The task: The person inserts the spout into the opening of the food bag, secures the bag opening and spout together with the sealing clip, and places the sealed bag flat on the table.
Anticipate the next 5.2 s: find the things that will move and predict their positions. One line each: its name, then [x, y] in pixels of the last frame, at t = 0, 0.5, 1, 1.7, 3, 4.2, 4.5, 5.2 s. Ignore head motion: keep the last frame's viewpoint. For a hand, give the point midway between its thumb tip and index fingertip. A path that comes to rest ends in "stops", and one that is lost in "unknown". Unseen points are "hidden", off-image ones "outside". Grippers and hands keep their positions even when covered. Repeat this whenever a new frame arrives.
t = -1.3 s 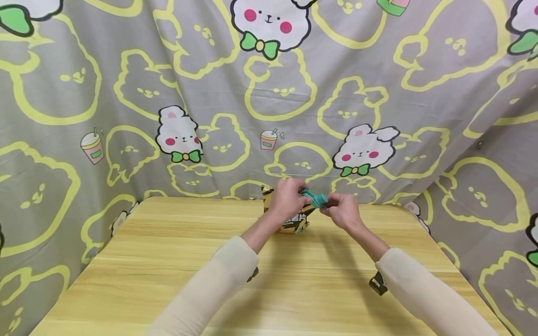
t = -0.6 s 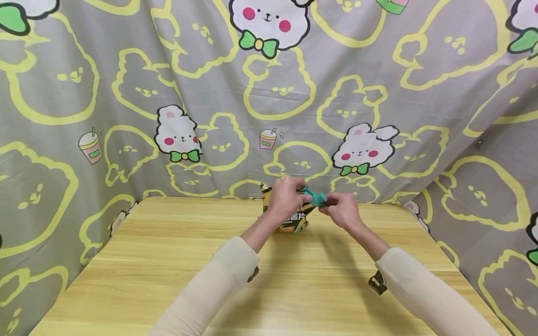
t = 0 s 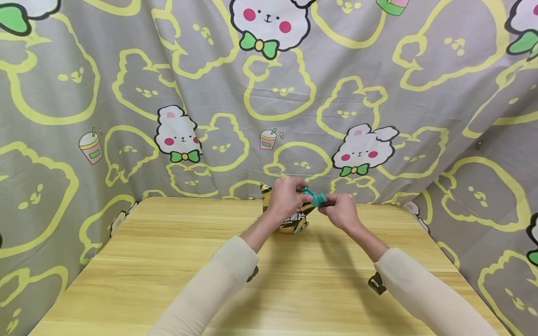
right hand: [320, 204] [320, 203] [319, 203] [319, 204] [308, 201] [311, 202] [313, 202] [313, 206]

